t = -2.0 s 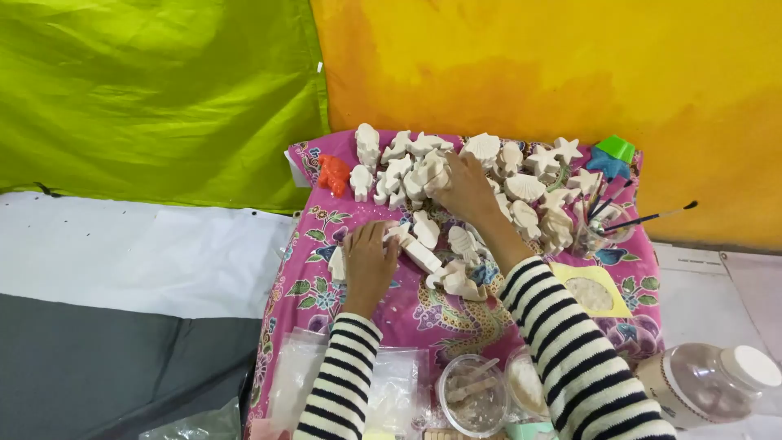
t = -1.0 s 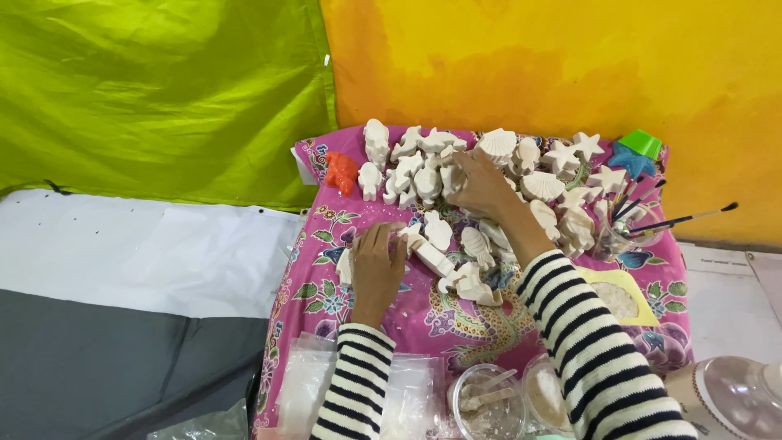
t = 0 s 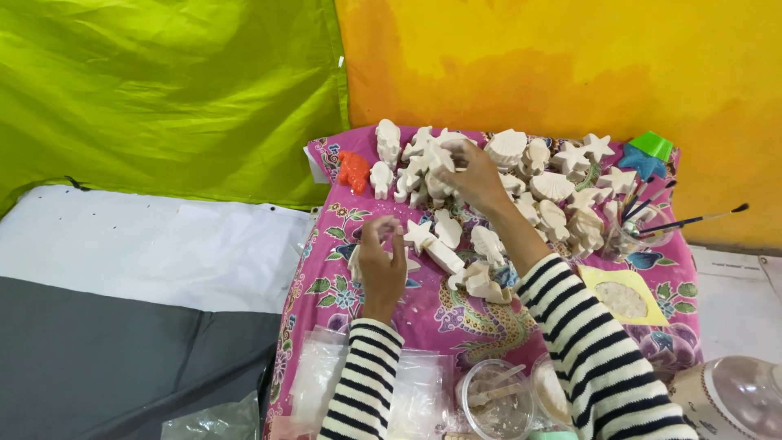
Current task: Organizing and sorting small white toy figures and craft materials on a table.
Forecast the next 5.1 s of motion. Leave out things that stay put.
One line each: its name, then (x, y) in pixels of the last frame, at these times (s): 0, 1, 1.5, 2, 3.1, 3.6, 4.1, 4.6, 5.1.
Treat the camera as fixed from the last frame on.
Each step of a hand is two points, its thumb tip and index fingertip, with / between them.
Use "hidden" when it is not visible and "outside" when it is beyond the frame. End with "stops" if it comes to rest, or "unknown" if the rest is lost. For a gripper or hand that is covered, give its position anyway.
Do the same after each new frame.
white plaster dolphin: (440, 161) (378, 217) stops
white plaster fish: hidden hidden hidden hidden (408, 170) (379, 175) stops
left hand: (396, 228)/(391, 217) (359, 237)/(354, 229) stops
right hand: (435, 174)/(445, 146) (422, 195)/(418, 177) (464, 198)/(470, 165) (464, 167)/(482, 143) (403, 186)/(427, 155) (376, 200)/(396, 166) (415, 173)/(422, 155) (462, 248)/(447, 220) (454, 248)/(444, 218)

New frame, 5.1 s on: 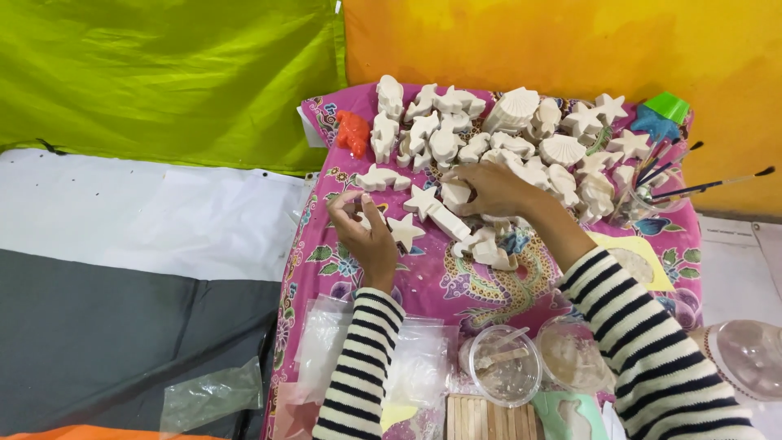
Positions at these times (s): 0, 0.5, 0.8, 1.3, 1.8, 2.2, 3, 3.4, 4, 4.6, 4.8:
white plaster turtle: (456, 192) (463, 171) (470, 158) (453, 176) (441, 177) stops
white plaster scallop shell: (492, 211) (492, 211) (492, 211) (492, 211) hidden hidden hidden hidden hidden (494, 164) (495, 160)
oval white plaster figure: hidden hidden hidden hidden hidden hidden (484, 209) (478, 199) (474, 194) (485, 186) (485, 186)
left hand: (365, 195)/(359, 192) (409, 194)/(403, 182) (398, 191)/(397, 184) (400, 190)/(398, 186) (398, 189)/(397, 189) (398, 190)/(396, 189) (396, 192)/(395, 189) (395, 194)/(393, 191) (395, 194)/(392, 191) (391, 192)/(386, 186) (391, 193)/(387, 187)
right hand: (458, 213)/(448, 181) (469, 174)/(466, 155) (466, 161)/(466, 153) (465, 182)/(469, 166) (455, 177)/(456, 169) (469, 177)/(468, 162) (492, 221)/(482, 192) (488, 211)/(484, 188) (487, 201)/(470, 171) (497, 187)/(495, 175) (494, 180)/(493, 170)

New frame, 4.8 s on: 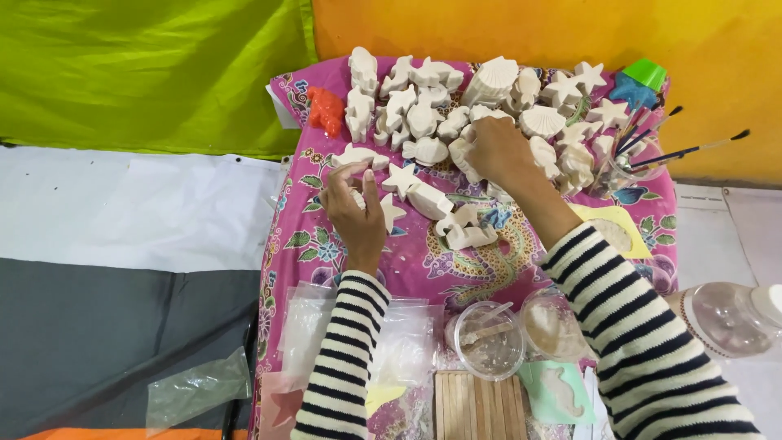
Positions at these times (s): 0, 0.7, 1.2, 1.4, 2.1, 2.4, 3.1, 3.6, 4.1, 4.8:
white plaster seahorse: hidden (508, 179) (508, 179) (508, 179) (508, 179) (508, 179) (505, 177) (534, 99) (533, 107) (546, 93)
right hand: (475, 154)/(474, 144) (497, 122)/(490, 108) (508, 164)/(516, 142) (511, 155)/(518, 140) (470, 117)/(458, 93) (508, 109)/(501, 99) (510, 203)/(520, 172) (544, 123)/(558, 99) (546, 127)/(549, 105) (542, 130)/(556, 108)

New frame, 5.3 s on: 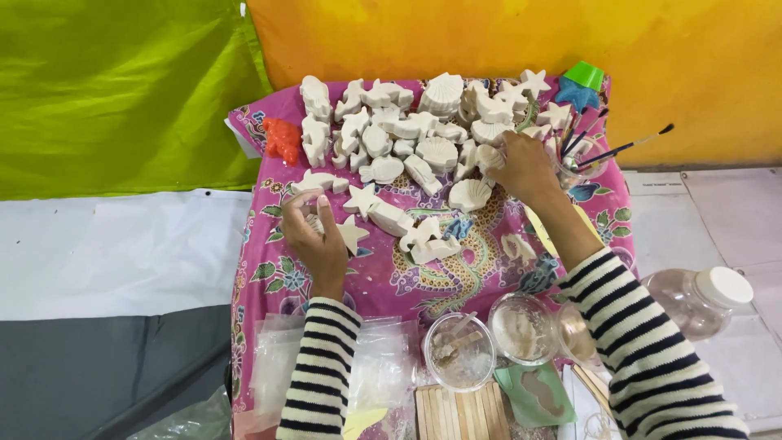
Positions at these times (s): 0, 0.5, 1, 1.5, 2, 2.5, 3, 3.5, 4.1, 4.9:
thick white plaster shell: (390, 218) (390, 218) (390, 218) (390, 218) (390, 218) (390, 218) (390, 218) (390, 218) (400, 192) (489, 197)
left hand: (321, 196)/(317, 192) (320, 197)/(317, 192) (321, 196)/(318, 192) (323, 198)/(318, 194) (323, 197)/(320, 194) (327, 195)/(322, 194) (326, 195)/(326, 202) (319, 203)/(318, 201) (379, 181)/(398, 224) (463, 202)/(462, 198)
right hand: (492, 174)/(499, 148) (484, 198)/(484, 173) (471, 218)/(478, 176) (460, 206)/(464, 176) (463, 207)/(472, 171) (601, 228)/(598, 217) (596, 231)/(599, 222) (435, 224)/(435, 205) (410, 204)/(412, 185) (485, 225)/(497, 185)

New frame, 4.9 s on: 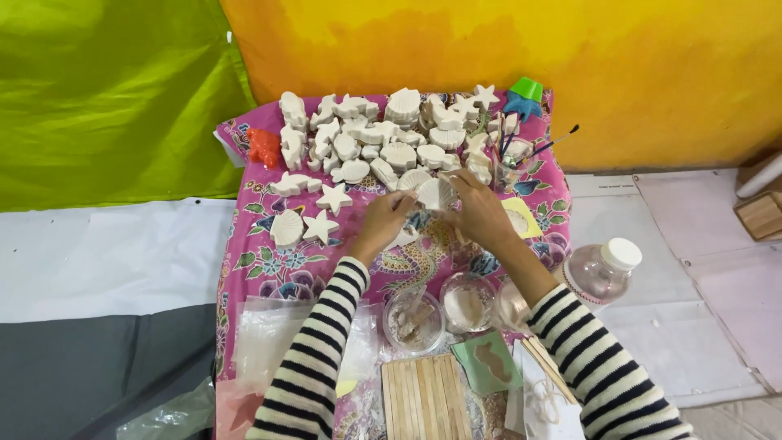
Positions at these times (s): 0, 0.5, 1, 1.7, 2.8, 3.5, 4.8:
thick white plaster shell: (436, 193) (453, 185) stops
white plaster seahorse: hidden (396, 238) (397, 239) (398, 242) (421, 185) stops
white plaster dolphin: (380, 226) (380, 226) (380, 226) (380, 226) (380, 225) (378, 222) (348, 168)
left hand: (415, 199)/(417, 197) (403, 250)/(376, 206) (396, 251)/(378, 225) (381, 249)/(385, 235) (382, 238)/(373, 216) (377, 239)/(368, 212) (369, 224)/(361, 202)
right hand: (437, 219)/(446, 184) (459, 204)/(466, 175) (449, 202)/(458, 176) (406, 249)/(406, 236) (420, 203)/(437, 195) (411, 228)/(411, 211) (361, 170)/(380, 157)

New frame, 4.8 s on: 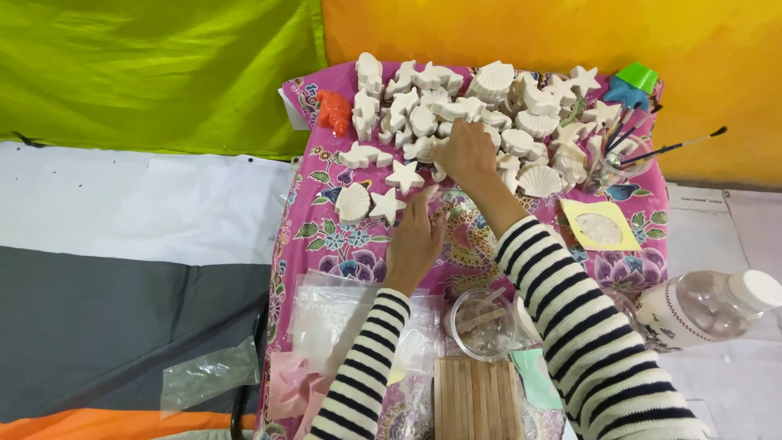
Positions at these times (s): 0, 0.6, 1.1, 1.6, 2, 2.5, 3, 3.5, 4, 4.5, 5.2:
white plaster starfish: (404, 175) (404, 175) (401, 177) (410, 169) (470, 168) (457, 179) (458, 181) (463, 180) (463, 186) (432, 175) (393, 163)
left hand: (443, 213)/(436, 187) (432, 206)/(432, 191) (375, 210)/(381, 208) (387, 211)/(389, 203) (391, 209)/(396, 204) (392, 209)/(397, 203) (393, 211)/(400, 204) stops
right hand: (436, 151)/(458, 139) (451, 183)/(457, 181) (402, 194)/(419, 171) (414, 176)/(418, 168) (488, 149)/(471, 162) (473, 174)/(465, 181) (462, 197)/(466, 179) (475, 194)/(475, 172) (469, 204)/(478, 173) (434, 195)/(448, 167) (407, 182)/(413, 156)

